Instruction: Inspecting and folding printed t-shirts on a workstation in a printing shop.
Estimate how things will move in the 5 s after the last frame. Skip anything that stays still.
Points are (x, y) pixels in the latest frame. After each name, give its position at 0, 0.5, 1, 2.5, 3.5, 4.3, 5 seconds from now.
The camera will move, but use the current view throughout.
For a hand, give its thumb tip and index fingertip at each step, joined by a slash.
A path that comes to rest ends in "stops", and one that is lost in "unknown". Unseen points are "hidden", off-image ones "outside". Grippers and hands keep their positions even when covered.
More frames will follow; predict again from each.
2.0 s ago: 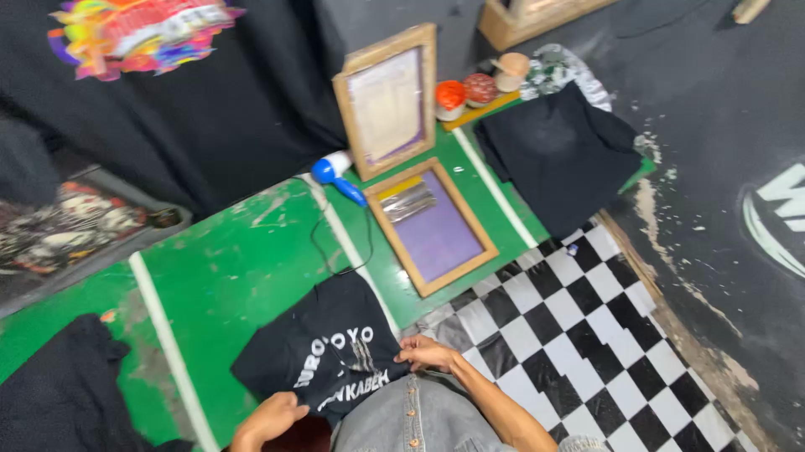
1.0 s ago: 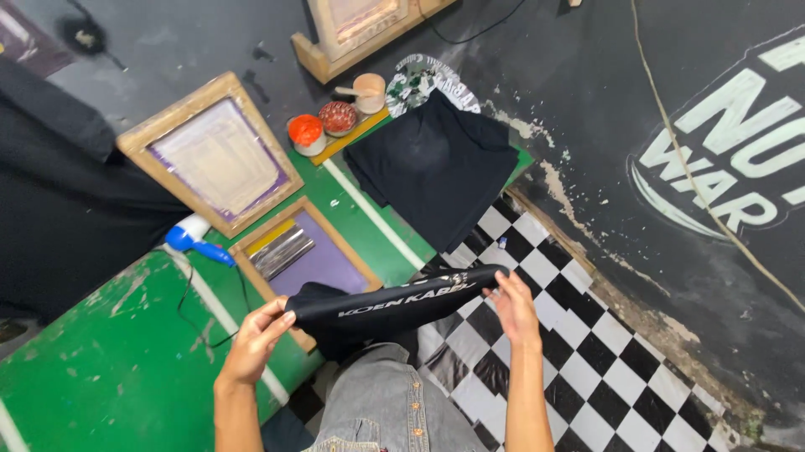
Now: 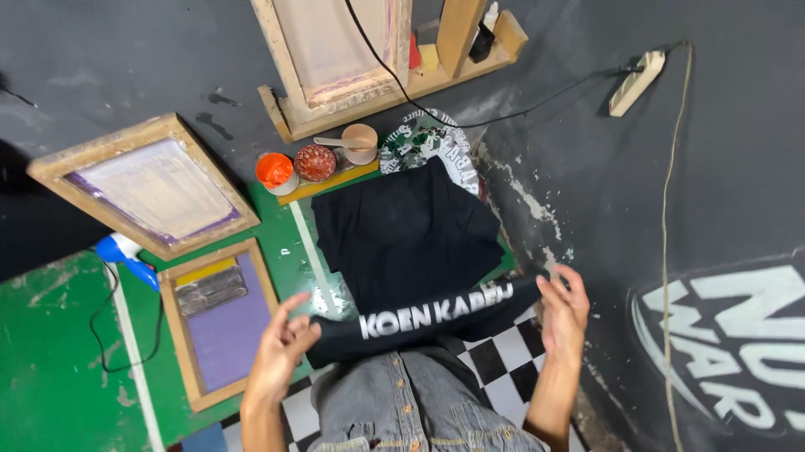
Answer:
black t-shirt with KOEN KABEH lettering: (430, 320) (410, 243) stops
left hand: (318, 328)/(305, 293) (368, 258)/(353, 244) (388, 290)/(389, 276) (96, 449)/(98, 432) outside outside outside
right hand: (535, 280)/(553, 266) (485, 208)/(495, 188) (464, 257)/(457, 251) (184, 390)/(184, 380) (72, 404)/(76, 394) outside outside

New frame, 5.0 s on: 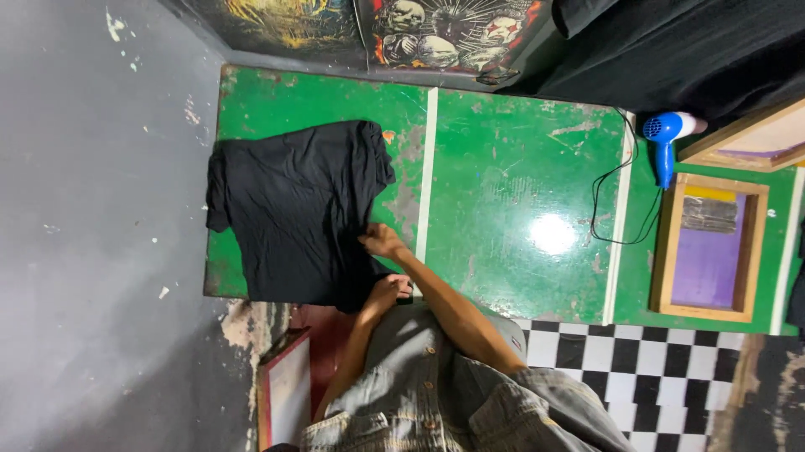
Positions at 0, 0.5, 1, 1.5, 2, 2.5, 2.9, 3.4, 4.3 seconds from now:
black t-shirt with white graphic: (302, 213) (450, 224) (498, 246) (615, 292) (673, 323) (680, 290) (761, 348) outside (751, 324)
left hand: (407, 278)/(409, 275) (439, 269)/(441, 265) (463, 230)/(450, 238) (560, 317)/(537, 291) (557, 310)/(531, 294) (509, 281)/(484, 248) (579, 325)/(578, 305) (573, 268)/(588, 264) (552, 201)/(555, 182)
right hand: (362, 240)/(366, 239) (559, 254)/(553, 260) (473, 347)/(486, 348) (579, 239)/(556, 247) (570, 264)/(570, 272) (601, 274)/(601, 264) (572, 310)/(566, 300) (576, 306)/(581, 310) (597, 279)/(606, 236)

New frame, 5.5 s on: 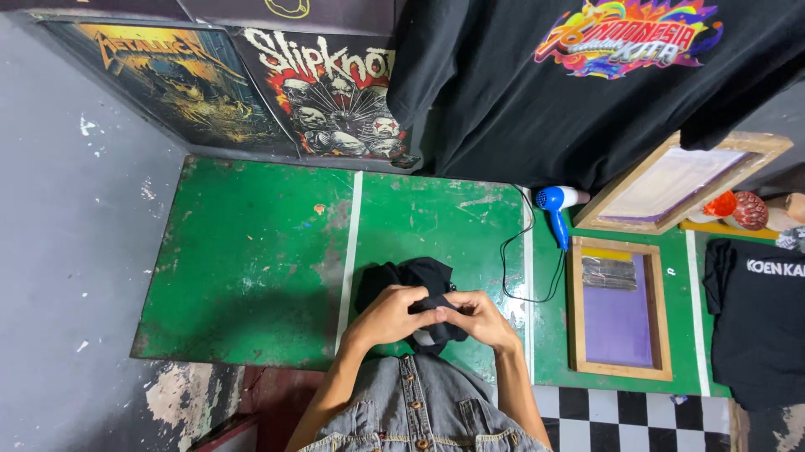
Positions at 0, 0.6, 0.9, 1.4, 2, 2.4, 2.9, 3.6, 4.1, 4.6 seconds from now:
black t-shirt with white graphic: (413, 291) (410, 289) (408, 284) (426, 298) (427, 288) (427, 281) (424, 282) (423, 280) (414, 284) (455, 264)
left hand: (440, 317)/(418, 316) (410, 271)/(407, 251) (425, 298)/(418, 286) (418, 289)/(411, 296) (427, 302)/(416, 301) (436, 311)/(437, 285) (412, 317)/(412, 290) (435, 316)/(422, 310) (417, 280)/(442, 279) (404, 267)/(456, 278)
right hand: (439, 315)/(433, 311) (429, 325)/(437, 336) (428, 318)/(435, 277) (461, 310)/(468, 270) (459, 312)/(465, 278) (459, 314)/(470, 263) (460, 310)/(458, 275) (472, 296)/(473, 266) (459, 307)/(442, 325) (461, 256)/(449, 261)

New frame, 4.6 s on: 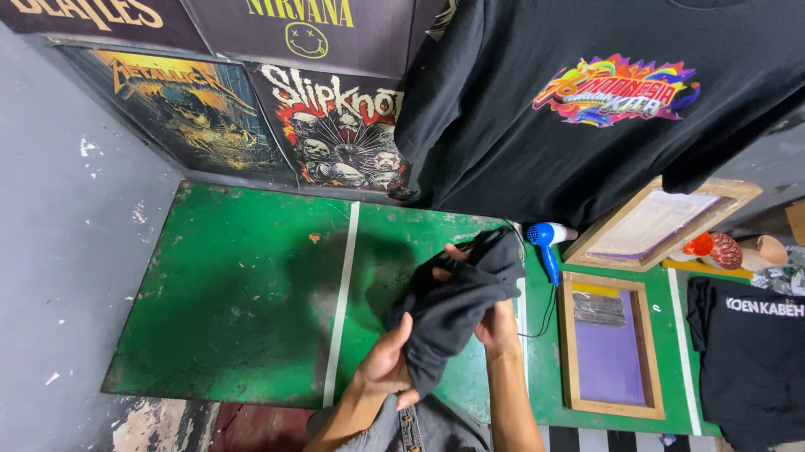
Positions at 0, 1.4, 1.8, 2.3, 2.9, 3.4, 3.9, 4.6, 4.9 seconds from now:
black t-shirt with white graphic: (453, 308) (451, 319) (454, 315) (449, 305) (455, 304) (457, 296) (432, 342) stops
left hand: (406, 314)/(457, 327) (417, 345)/(418, 338) (417, 354)/(420, 354) (395, 323)/(398, 321) (367, 325)/(381, 304) (416, 374)/(426, 318) (390, 304)/(437, 323) (404, 333)/(410, 334) (394, 333)/(394, 336)
right hand: (457, 298)/(444, 301) (438, 344)/(428, 348) (438, 346)/(444, 342) (482, 340)/(484, 338) (482, 336)/(485, 316) (426, 352)/(445, 355) (462, 320)/(441, 321) (467, 333)/(459, 331) (476, 342)/(468, 346)

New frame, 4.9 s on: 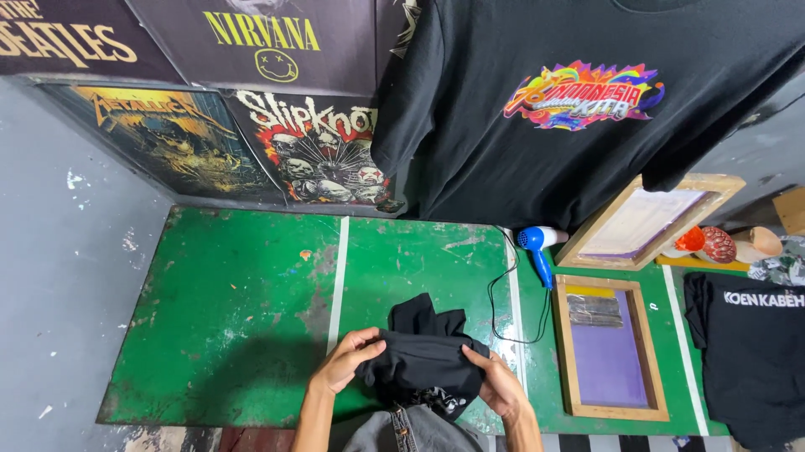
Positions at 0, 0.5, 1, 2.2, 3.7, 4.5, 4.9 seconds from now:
left hand: (384, 347)/(384, 350) (389, 318)/(397, 320) (409, 354)/(417, 341) (421, 371)/(421, 348) (395, 367)/(396, 361) (401, 360)/(381, 371) (420, 377)/(407, 327)
right hand: (467, 351)/(461, 355) (435, 375)/(433, 370) (429, 366)/(433, 344) (422, 367)/(426, 355) (434, 357)/(431, 362) (431, 352)/(434, 354) (426, 349)/(430, 358)

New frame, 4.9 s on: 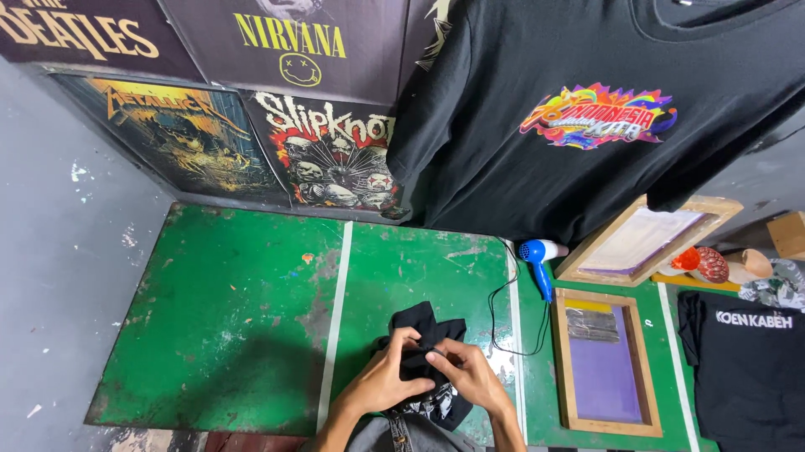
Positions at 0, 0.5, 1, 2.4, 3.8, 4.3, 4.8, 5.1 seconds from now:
black t-shirt with white graphic: (425, 358) (428, 363) (429, 365) (431, 370) (418, 364) (425, 364) (440, 368) (451, 373)
left hand: (427, 387)/(414, 335) (425, 373)/(414, 345) (419, 369)/(415, 359) (407, 370)/(408, 366) (384, 413)/(402, 395) (443, 405)/(440, 367) (477, 379)/(482, 371) (461, 365)/(469, 354)
right hand: (433, 359)/(436, 369) (445, 346)/(439, 352) (451, 361)/(447, 351) (483, 368)/(477, 343) (447, 392)/(450, 379) (447, 380)/(454, 362) (478, 382)/(475, 374) (473, 382)/(470, 380)

